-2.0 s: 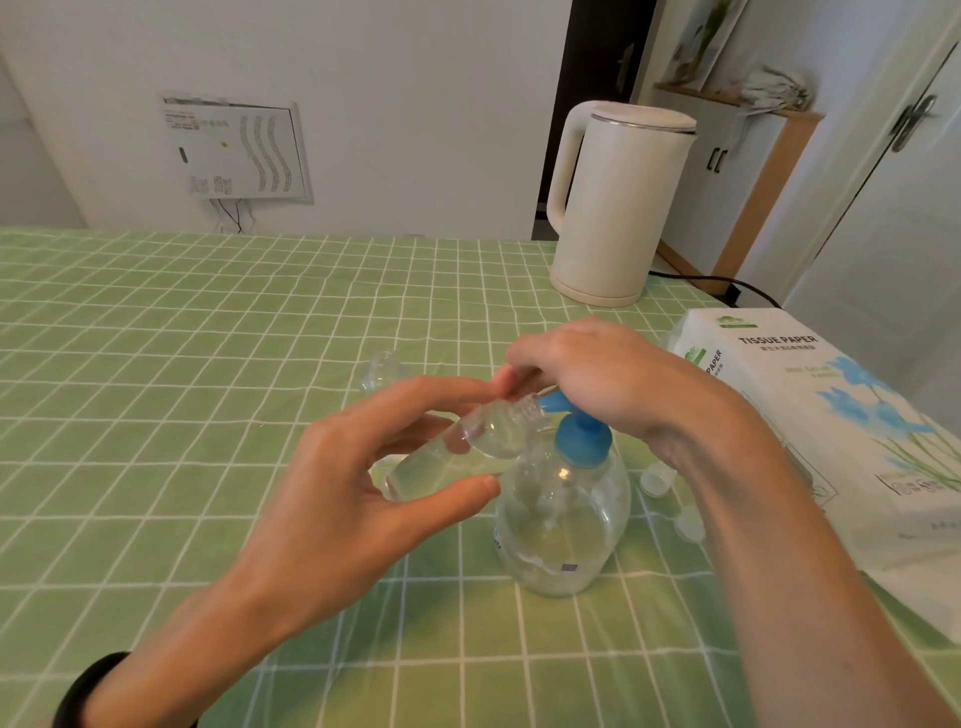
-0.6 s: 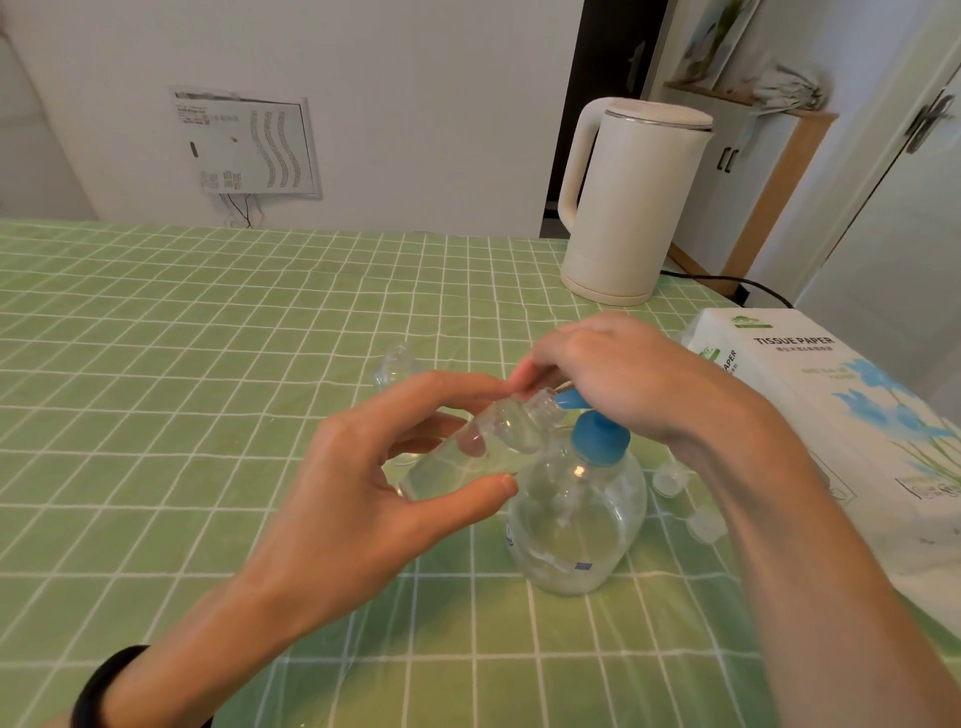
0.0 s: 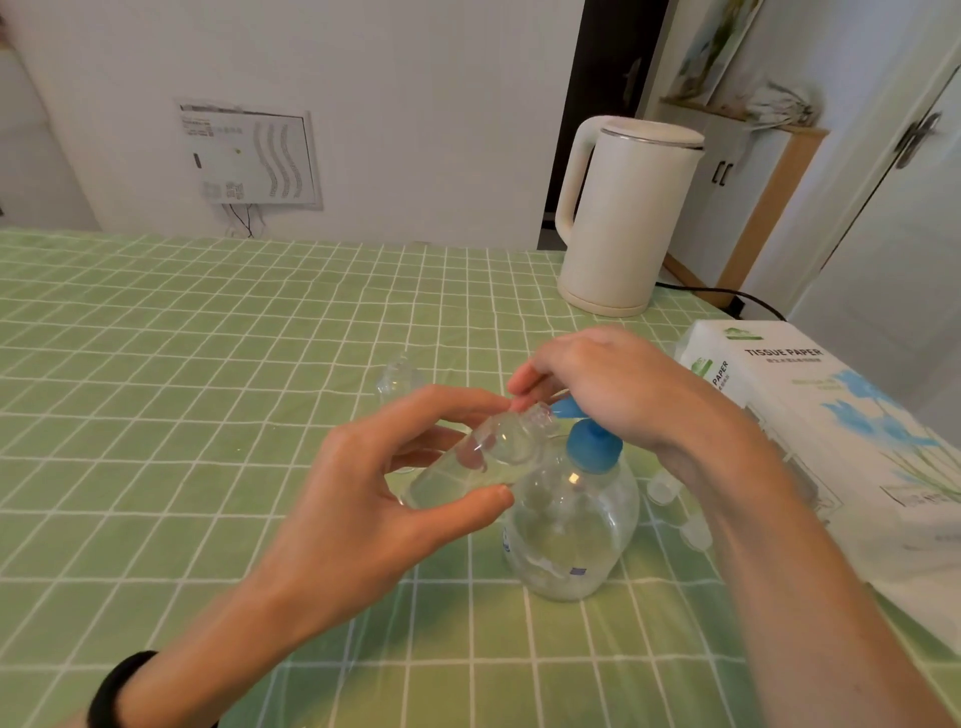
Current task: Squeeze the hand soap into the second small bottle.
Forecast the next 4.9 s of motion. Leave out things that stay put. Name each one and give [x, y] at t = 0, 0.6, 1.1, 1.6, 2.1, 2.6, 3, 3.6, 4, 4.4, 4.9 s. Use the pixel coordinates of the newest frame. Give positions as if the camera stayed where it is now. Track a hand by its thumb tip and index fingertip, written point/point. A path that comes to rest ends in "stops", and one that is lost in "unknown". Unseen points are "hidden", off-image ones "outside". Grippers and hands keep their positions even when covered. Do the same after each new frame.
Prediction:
right hand: [535, 366]/[509, 399] [538, 357]/[507, 387] [540, 373]/[506, 404] [532, 374]/[501, 406] [531, 364]/[498, 396] [549, 313]/[513, 376] [616, 367]/[532, 446] [626, 369]/[549, 464] [600, 386]/[557, 471] [612, 379]/[558, 468] [626, 373]/[537, 437]

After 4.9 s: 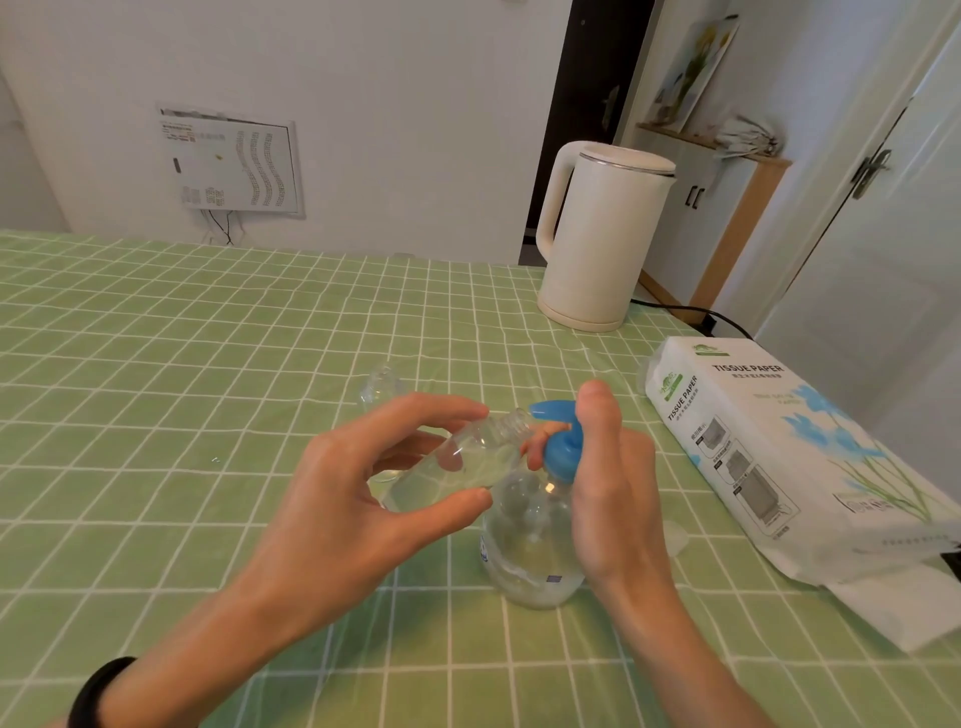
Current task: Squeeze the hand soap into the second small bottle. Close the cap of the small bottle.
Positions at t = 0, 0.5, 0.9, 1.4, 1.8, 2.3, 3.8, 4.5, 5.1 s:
clear soap bottle with blue pump: [536, 527] [535, 527] [535, 527] [534, 528] [534, 528] [537, 531] [504, 457] stops
small clear bottle: [455, 465] [455, 463] [455, 464] [454, 463] [461, 470] [468, 461] [395, 577] stops
small translucent bottle cap: [676, 539] [676, 539] [676, 539] [676, 539] [676, 539] [676, 539] [676, 539] [624, 520] [471, 523]
left hand: [486, 494]/[486, 407] [484, 492]/[484, 407] [487, 491]/[482, 403] [486, 489]/[483, 403] [486, 497]/[483, 418] [495, 491]/[488, 410] [414, 608]/[393, 508] [423, 606]/[399, 509] [427, 613]/[406, 521]
right hand: [600, 385]/[516, 445] [606, 385]/[532, 472] [598, 388]/[530, 471] [588, 392]/[533, 475] [605, 389]/[532, 473] [599, 388]/[533, 472] [615, 437]/[618, 414] [607, 509]/[602, 501] [479, 521]/[461, 482]

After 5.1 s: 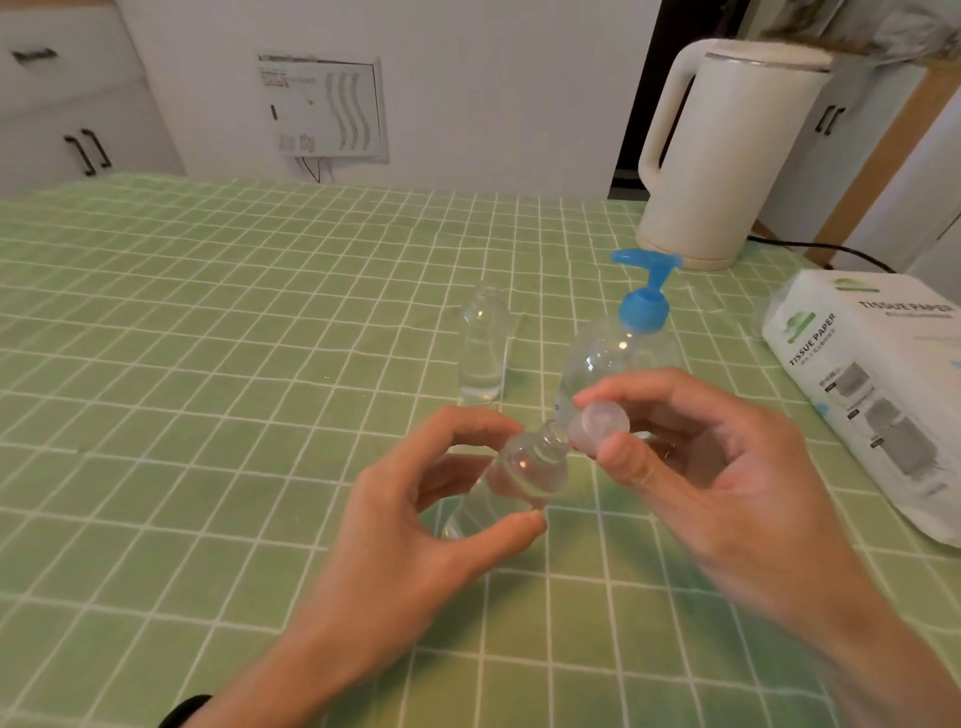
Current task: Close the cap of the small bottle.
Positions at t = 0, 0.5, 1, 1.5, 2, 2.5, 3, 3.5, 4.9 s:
small clear bottle: [506, 483] [515, 502] [519, 508] [519, 512] [519, 509] [516, 509] [520, 511] [512, 502] [361, 388]
small translucent bottle cap: [599, 426] [588, 456] [596, 464] [610, 473] [602, 468] [599, 467] [606, 481] [587, 463] hidden
left hand: [537, 517]/[517, 430] [553, 535]/[540, 438] [558, 539]/[547, 442] [564, 544]/[550, 447] [559, 540]/[548, 444] [560, 542]/[547, 443] [560, 545]/[551, 445] [553, 538]/[538, 436] [443, 394]/[393, 269]
right hand: [607, 424]/[580, 392] [593, 453]/[561, 391] [589, 476]/[573, 414] [580, 494]/[579, 385] [582, 481]/[570, 396] [584, 490]/[569, 410] [596, 494]/[582, 449] [570, 492]/[561, 433] [739, 427]/[722, 415]

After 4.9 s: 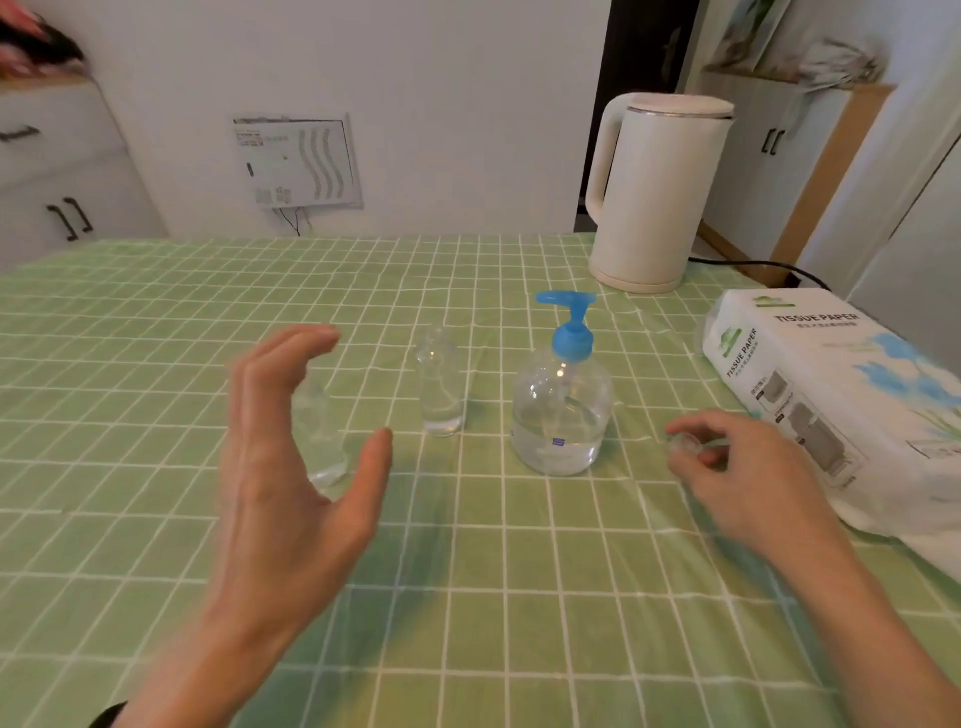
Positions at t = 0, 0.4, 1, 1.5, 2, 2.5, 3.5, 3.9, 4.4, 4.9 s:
small clear bottle: [440, 381] [440, 381] [461, 408] [493, 503] [494, 520] [491, 523] [487, 523] [487, 522] [408, 423] [392, 428]
small translucent bottle cap: [683, 446] [679, 411] [651, 404] [570, 452] [565, 482] [562, 483] [556, 485] [549, 486] [408, 373] [381, 377]
left hand: [390, 431]/[335, 328] [488, 412]/[425, 336] [488, 436]/[465, 392] [523, 538]/[505, 463] [531, 566]/[519, 481] [530, 568]/[515, 485] [521, 566]/[512, 484] [519, 565]/[504, 497] [424, 456]/[411, 403] [427, 492]/[386, 417]
right hand: [678, 438]/[662, 429] [663, 406]/[642, 393] [630, 418]/[650, 395] [577, 473]/[566, 420] [547, 494]/[553, 443] [552, 496]/[541, 433] [552, 511]/[538, 473] [530, 511]/[528, 483] [560, 463]/[552, 410] [635, 409]/[615, 390]

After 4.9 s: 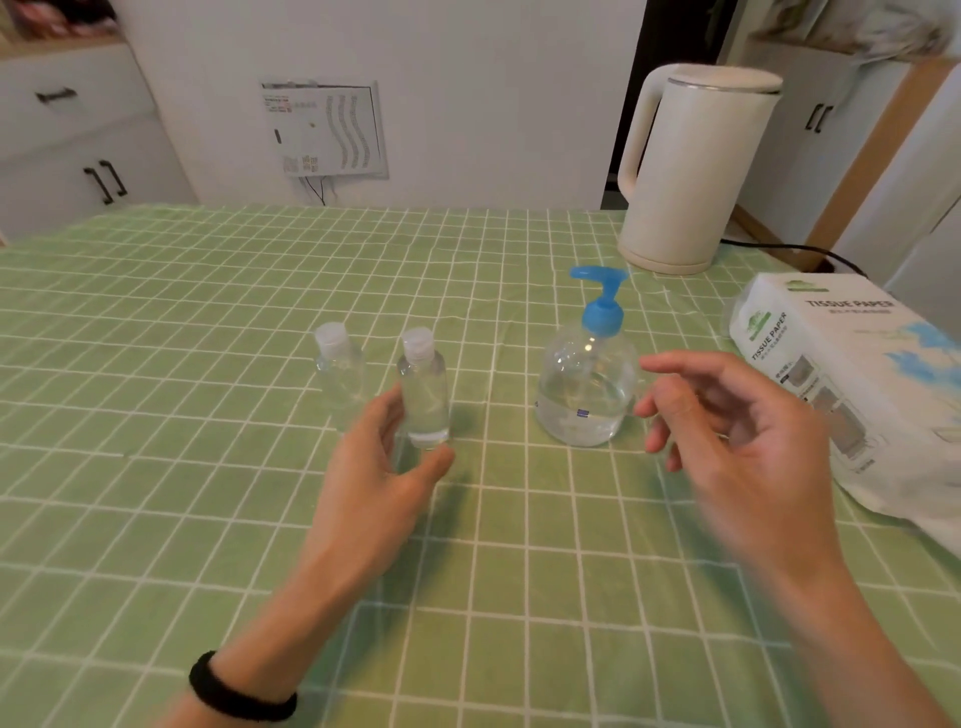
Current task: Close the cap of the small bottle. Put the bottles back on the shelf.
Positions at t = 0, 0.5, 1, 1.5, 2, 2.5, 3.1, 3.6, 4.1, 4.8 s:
clear soap bottle with blue pump: [589, 378] [589, 378] [589, 370] [622, 441] [597, 724] outside hidden outside hidden hidden
small clear bottle: [344, 383] [349, 392] [382, 397] [373, 468] outside hidden hidden hidden hidden hidden
small clear bottle: [425, 393] [426, 395] [432, 392] [430, 456] outside outside hidden outside hidden hidden
small translucent bottle cap: [332, 338] [335, 340] [371, 352] [362, 411] outside hidden hidden hidden hidden hidden
small translucent bottle cap: [417, 344] [419, 347] [424, 348] [421, 388] [238, 651] outside hidden hidden hidden hidden
left hand: [458, 453]/[420, 383] [400, 467]/[358, 348] [439, 435]/[435, 377] [439, 503]/[434, 443] outside/[293, 707] outside unknown
right hand: [665, 381]/[646, 363] [646, 431]/[687, 337] [542, 435]/[600, 342] [587, 491]/[619, 398] outside/[550, 589] outside unknown

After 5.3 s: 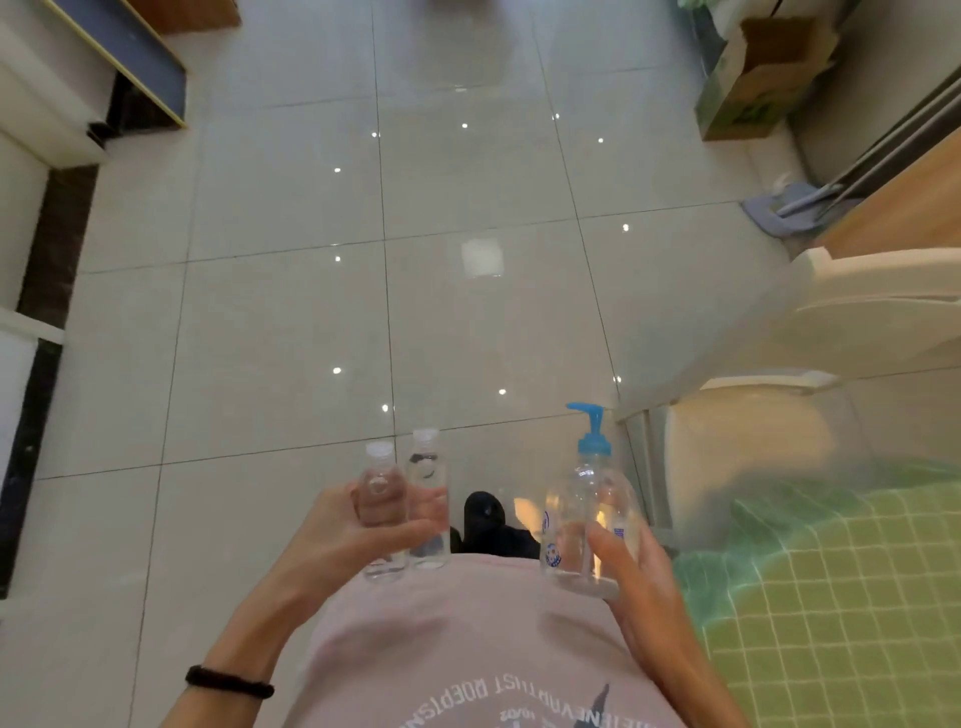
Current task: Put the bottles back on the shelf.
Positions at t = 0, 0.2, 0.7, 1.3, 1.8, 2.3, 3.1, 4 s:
clear soap bottle with blue pump: [590, 518] [600, 412] [637, 179] [817, 90] outside outside outside outside
small clear bottle: [381, 513] [393, 396] [496, 161] [710, 42] outside outside outside outside
small clear bottle: [426, 503] [435, 389] [528, 169] [736, 58] outside outside outside outside
small translucent bottle cap: [380, 452] [392, 342] [510, 130] [734, 23] outside outside outside outside
small translucent bottle cap: [425, 440] [434, 333] [545, 135] [761, 37] outside outside outside outside
left hand: [436, 541]/[439, 498] [439, 415]/[444, 384] [523, 181]/[532, 179] [728, 58]/[730, 71] outside outside outside outside
right hand: [590, 531]/[591, 484] [603, 414]/[605, 387] [641, 157]/[654, 179] [817, 71]/[821, 94] outside outside outside outside

